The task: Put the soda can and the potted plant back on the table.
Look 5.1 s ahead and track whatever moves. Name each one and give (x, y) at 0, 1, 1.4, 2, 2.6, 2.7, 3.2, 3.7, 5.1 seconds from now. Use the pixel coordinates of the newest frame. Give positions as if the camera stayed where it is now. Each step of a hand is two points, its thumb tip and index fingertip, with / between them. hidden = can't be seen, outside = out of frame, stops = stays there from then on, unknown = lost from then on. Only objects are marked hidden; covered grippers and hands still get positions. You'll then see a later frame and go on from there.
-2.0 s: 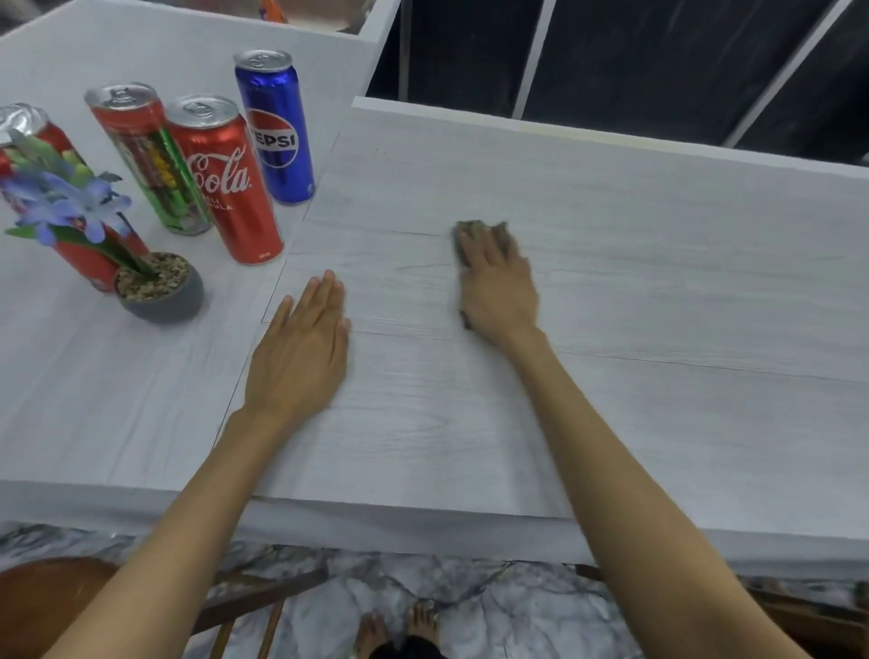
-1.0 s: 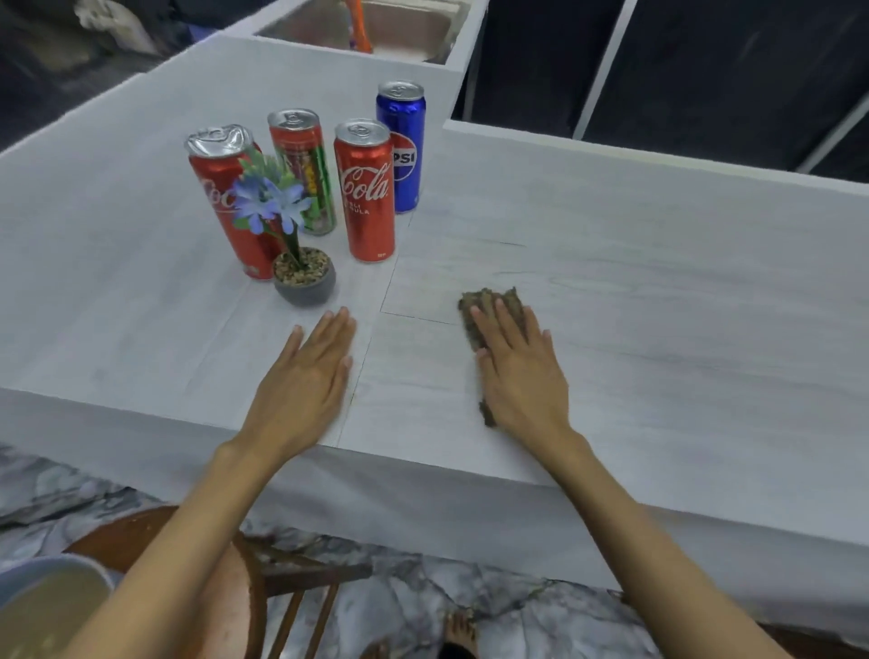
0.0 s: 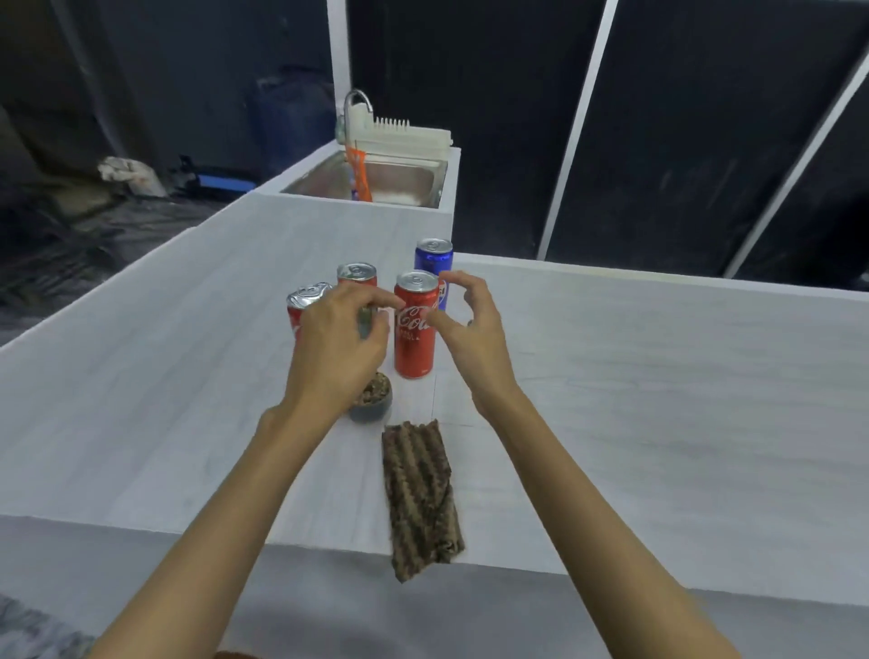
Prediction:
dented red Coca-Cola can: (303, 315) (303, 302) (441, 236) (660, 253) (642, 255) (637, 258) stops
red Coca-Cola can: (415, 326) (438, 310) (554, 267) (729, 251) (696, 260) stops
green and red soda can: (360, 299) (360, 299) (360, 299) (360, 299) (360, 299) (360, 299) (360, 299) (360, 299) (416, 251)
blue Pepsi can: (434, 274) (434, 274) (434, 274) (434, 274) (434, 274) (434, 274) (434, 274) (434, 274) (484, 261)
left hand: (379, 304)/(399, 293) (330, 287)/(296, 256) (478, 214)/(451, 174) (702, 237)/(677, 210) (679, 241)/(650, 220) (674, 243)/(644, 222) (675, 257)/(625, 240) (572, 241)/(558, 229) (436, 247)/(432, 216)
right hand: (424, 307)/(438, 272) (415, 301)/(453, 272) (538, 247)/(576, 225) (720, 233)/(748, 219) (692, 245)/(712, 239) (689, 245)/(708, 238) (694, 274)/(711, 269) (612, 283)/(602, 279) (468, 265)/(489, 246)

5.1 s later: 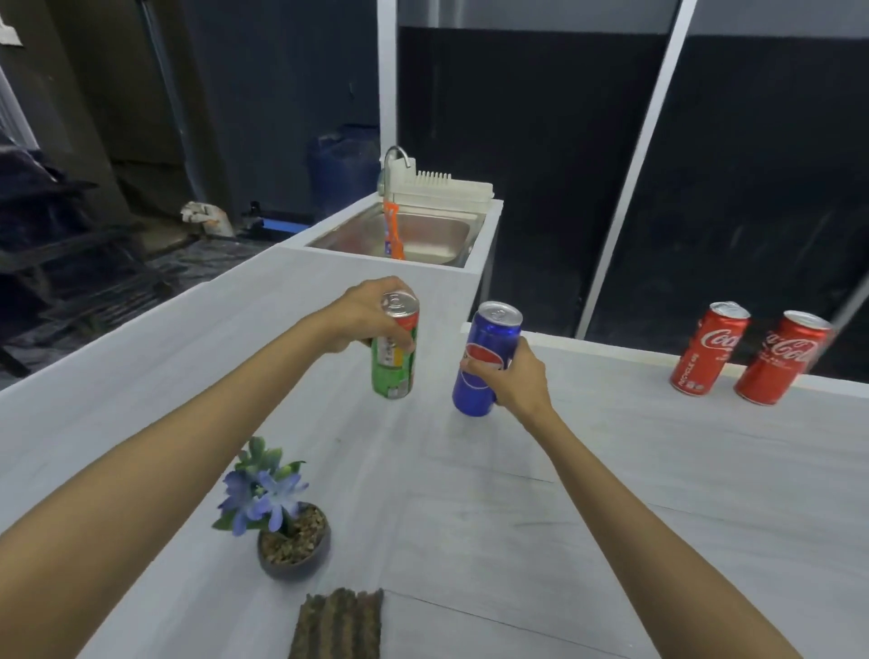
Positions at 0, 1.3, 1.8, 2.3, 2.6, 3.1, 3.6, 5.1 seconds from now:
green and red soda can: (395, 347) (556, 328) stops
blue Pepsi can: (486, 359) (613, 330) stops
small potted plant with blue flowers: (281, 519) (281, 519) (281, 519) (281, 519) (199, 609) (237, 546) (476, 359) (490, 320)
left hand: (416, 346)/(418, 305) (576, 321)/(552, 283) (565, 345)/(527, 302) (342, 389)/(337, 372) (250, 395)/(262, 399) (275, 447)/(283, 445) (407, 427)/(403, 396) (454, 390)/(452, 375)
right hand: (464, 363)/(495, 338) (599, 332)/(620, 318) (585, 385)/(595, 376) (317, 608)/(321, 490) (262, 595)/(260, 502) (292, 554)/(275, 482) (453, 402)/(483, 374) (487, 366)/(513, 347)

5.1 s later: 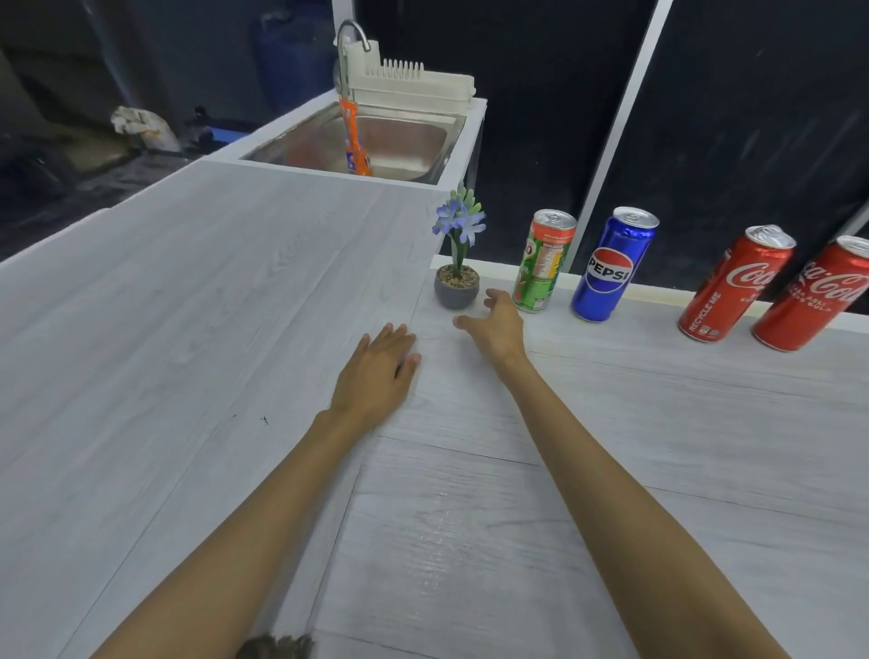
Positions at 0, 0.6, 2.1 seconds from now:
brown striped rag: (276, 648) (276, 648) outside
left hand: (413, 350)/(411, 328) (280, 586)/(271, 568) unknown
right hand: (455, 316)/(489, 289) (263, 635)/(305, 603) unknown

